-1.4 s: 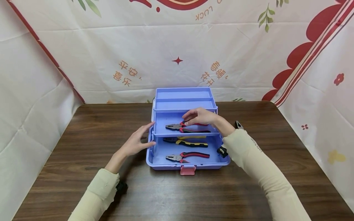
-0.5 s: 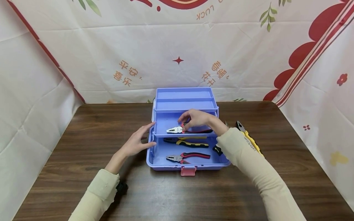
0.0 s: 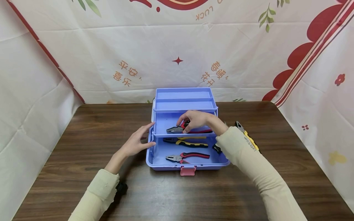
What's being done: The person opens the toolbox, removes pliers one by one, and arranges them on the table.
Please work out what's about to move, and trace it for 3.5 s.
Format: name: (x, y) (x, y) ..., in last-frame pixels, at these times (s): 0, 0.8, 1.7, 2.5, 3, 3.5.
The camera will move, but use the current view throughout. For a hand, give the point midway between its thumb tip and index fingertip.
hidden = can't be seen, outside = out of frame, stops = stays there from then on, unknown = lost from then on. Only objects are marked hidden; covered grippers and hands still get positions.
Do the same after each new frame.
red and black pliers: (188, 130) (189, 128) (199, 117) (217, 114) (227, 115) (237, 118)
right hand: (186, 129) (186, 126) (197, 112) (215, 109) (227, 111) (236, 112)

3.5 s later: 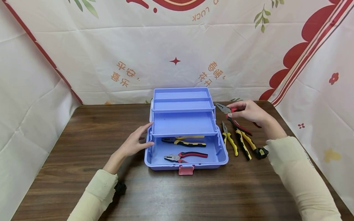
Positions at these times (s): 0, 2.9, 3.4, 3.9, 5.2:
red and black pliers: (234, 117) (258, 136) (259, 136) (260, 137) hidden
right hand: (233, 112) (257, 129) (260, 129) (261, 130) (211, 109)

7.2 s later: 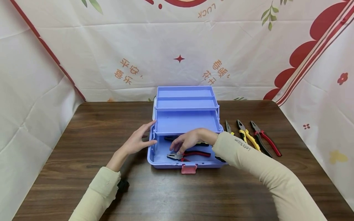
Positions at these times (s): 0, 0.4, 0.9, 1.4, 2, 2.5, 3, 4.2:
red and black pliers: (188, 157) (188, 158) (191, 159) (195, 159) (191, 156) (194, 147) (204, 140) (241, 134)
right hand: (180, 153) (184, 156) (189, 159) (191, 160) (186, 158) (187, 147) (199, 136) (237, 126)

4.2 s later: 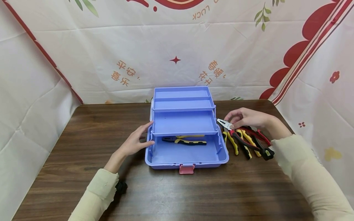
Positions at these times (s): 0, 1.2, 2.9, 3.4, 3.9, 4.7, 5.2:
red and black pliers: (237, 133) (272, 134) (274, 134) stops
right hand: (233, 125) (269, 125) (272, 125) unknown

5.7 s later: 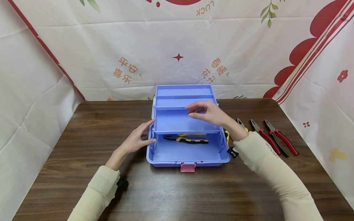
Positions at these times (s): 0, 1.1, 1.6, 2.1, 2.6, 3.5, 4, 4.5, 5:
yellow and black pliers: (186, 139) hidden (185, 139) (184, 147) (183, 147) (184, 152) (185, 154) (193, 145) (213, 135)
right hand: (194, 112) (173, 148) (178, 142) (177, 148) (182, 146) (182, 155) (183, 157) (189, 148) (208, 135)

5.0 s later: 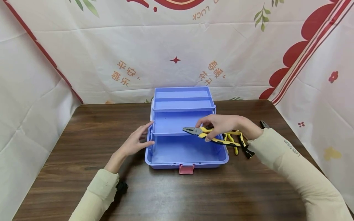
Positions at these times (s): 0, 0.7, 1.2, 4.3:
yellow and black pliers: (211, 135) (240, 131) (262, 137) (290, 137)
right hand: (206, 135) (237, 129) (258, 132) (290, 130)

